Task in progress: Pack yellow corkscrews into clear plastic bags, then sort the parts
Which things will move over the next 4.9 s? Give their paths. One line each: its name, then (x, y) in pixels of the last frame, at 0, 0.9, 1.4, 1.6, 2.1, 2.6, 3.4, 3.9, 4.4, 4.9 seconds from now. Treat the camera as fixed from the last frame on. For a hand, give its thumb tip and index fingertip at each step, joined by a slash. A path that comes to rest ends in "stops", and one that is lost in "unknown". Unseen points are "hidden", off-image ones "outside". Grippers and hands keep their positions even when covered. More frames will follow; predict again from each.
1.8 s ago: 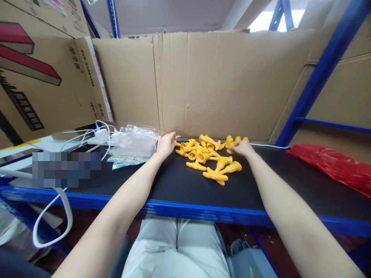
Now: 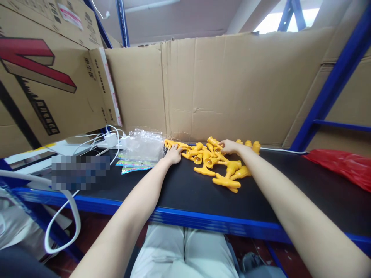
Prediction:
yellow bell-shaped corkscrew sleeve: (213, 142) (220, 127) (212, 134) (210, 135) (207, 136) (201, 142) (203, 142) (206, 144) (204, 138) (202, 140)
yellow T-handle with metal screw: hidden (227, 148) (197, 146) (196, 147) (192, 144) (185, 136) (187, 135) (192, 133) (191, 134) (189, 135)
right hand: (223, 153)/(218, 148) (214, 137)/(216, 139) (200, 138)/(201, 140) (201, 140)/(201, 140) (207, 135)/(208, 137) (205, 140)/(208, 146) (207, 145)/(208, 145) (201, 147)/(204, 151) (207, 141)/(206, 138) (204, 143)/(204, 139)

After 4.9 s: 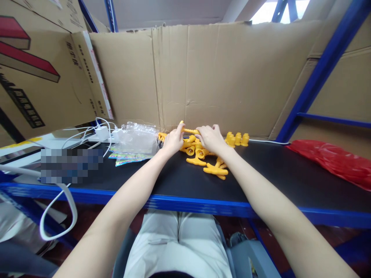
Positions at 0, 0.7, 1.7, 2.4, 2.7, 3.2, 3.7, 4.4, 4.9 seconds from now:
yellow bell-shaped corkscrew sleeve: (194, 132) (196, 134) (247, 140) stops
yellow T-handle with metal screw: (182, 127) (183, 128) (173, 127) (167, 129) (171, 130) (171, 136) (170, 136) hidden hidden
yellow bell-shaped corkscrew sleeve: hidden hidden (210, 136) (210, 136) (210, 136) (210, 136) (211, 130) (213, 119) (203, 127)
yellow T-handle with metal screw: hidden hidden (223, 143) (223, 143) (223, 143) hidden hidden (216, 137) (191, 140)
left hand: (182, 134)/(185, 126) (183, 135)/(185, 127) (173, 132)/(171, 130) (167, 133)/(168, 129) (175, 136)/(177, 130) (172, 140)/(175, 140) (176, 147)/(175, 144) (181, 135)/(183, 131) (194, 143)/(192, 137)
right hand: (197, 135)/(197, 131) (200, 136)/(197, 133) (244, 141)/(249, 140) unknown

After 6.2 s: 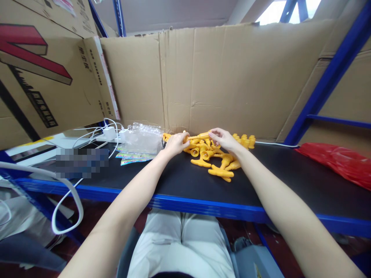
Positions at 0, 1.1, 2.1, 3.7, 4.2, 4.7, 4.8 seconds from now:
yellow bell-shaped corkscrew sleeve: (203, 136) (202, 139) (201, 138) (254, 147) (253, 145) hidden hidden
yellow T-handle with metal screw: (187, 139) (187, 135) (187, 138) (177, 133) (175, 129) (179, 136) (180, 136)
left hand: (189, 141)/(189, 137) (188, 142)/(190, 135) (188, 142)/(191, 137) (175, 136)/(176, 134) (175, 136)/(177, 130) (179, 143)/(183, 140) (179, 142)/(183, 140)
right hand: (207, 133)/(209, 134) (204, 141)/(202, 138) (207, 140)/(204, 139) (251, 150)/(258, 153) (247, 149)/(253, 148) (239, 140)/(244, 140) (237, 139)/(241, 139)

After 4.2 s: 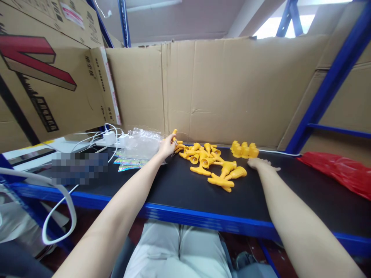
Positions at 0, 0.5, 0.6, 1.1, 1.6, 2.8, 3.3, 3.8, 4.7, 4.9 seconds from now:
yellow T-handle with metal screw: (174, 135) (178, 142) (180, 142) (177, 142) hidden hidden hidden hidden hidden hidden
yellow bell-shaped corkscrew sleeve: (191, 152) (191, 152) (191, 152) (190, 150) (196, 138) (205, 136) (204, 138) (203, 138) (204, 141) (204, 142)
yellow T-handle with metal screw: hidden hidden hidden hidden (186, 146) (186, 136) (185, 136) (185, 137) stops
left hand: (175, 142)/(177, 136) (178, 149)/(183, 146) (179, 148)/(183, 146) (193, 152)/(192, 151) (198, 142)/(200, 134) (189, 142)/(189, 130) (187, 141)/(185, 127) (187, 142)/(185, 127) (187, 143)/(185, 129) (187, 144)/(186, 130)
right hand: (248, 157)/(254, 155) (239, 148)/(244, 147) (238, 147)/(242, 147) (226, 142)/(228, 145) (207, 145)/(205, 139) (207, 135)/(210, 136) (210, 133)/(211, 139) (209, 137)/(211, 138) (208, 146)/(208, 138) (207, 147)/(206, 140)

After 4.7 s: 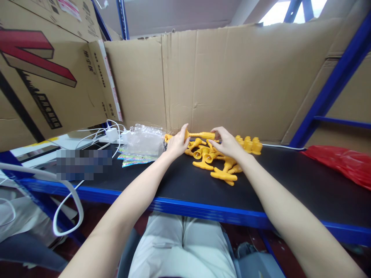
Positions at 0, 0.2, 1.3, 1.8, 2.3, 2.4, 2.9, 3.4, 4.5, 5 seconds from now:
yellow bell-shaped corkscrew sleeve: (206, 136) (207, 137) (241, 133) (244, 138) (246, 143) hidden hidden hidden (246, 148) (246, 148)
yellow T-handle with metal screw: (187, 134) (187, 135) (188, 134) (185, 132) (177, 130) (176, 130) (180, 137) stops
left hand: (189, 138)/(187, 125) (189, 139)/(188, 125) (186, 138)/(183, 129) (184, 137)/(183, 136) unknown
right hand: (211, 141)/(210, 133) (209, 142)/(208, 135) (239, 136)/(244, 133) unknown

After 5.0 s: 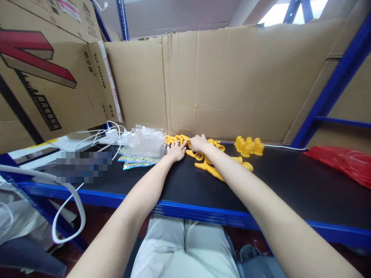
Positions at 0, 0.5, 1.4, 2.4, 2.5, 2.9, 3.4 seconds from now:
yellow bell-shaped corkscrew sleeve: (197, 142) (193, 142) (205, 132) (203, 137) (203, 137) (205, 136) (205, 140)
left hand: (186, 147)/(186, 141) (187, 147)/(186, 142) (195, 141)/(194, 129) (187, 138)/(189, 130) (186, 139)/(189, 130) (188, 140)/(189, 132) (194, 143)/(194, 136)
right hand: (192, 147)/(190, 144) (192, 140)/(192, 138) (208, 129)/(213, 131) (208, 133)/(210, 140) (208, 133)/(209, 140) (211, 141)/(209, 133) (209, 142)/(207, 139)

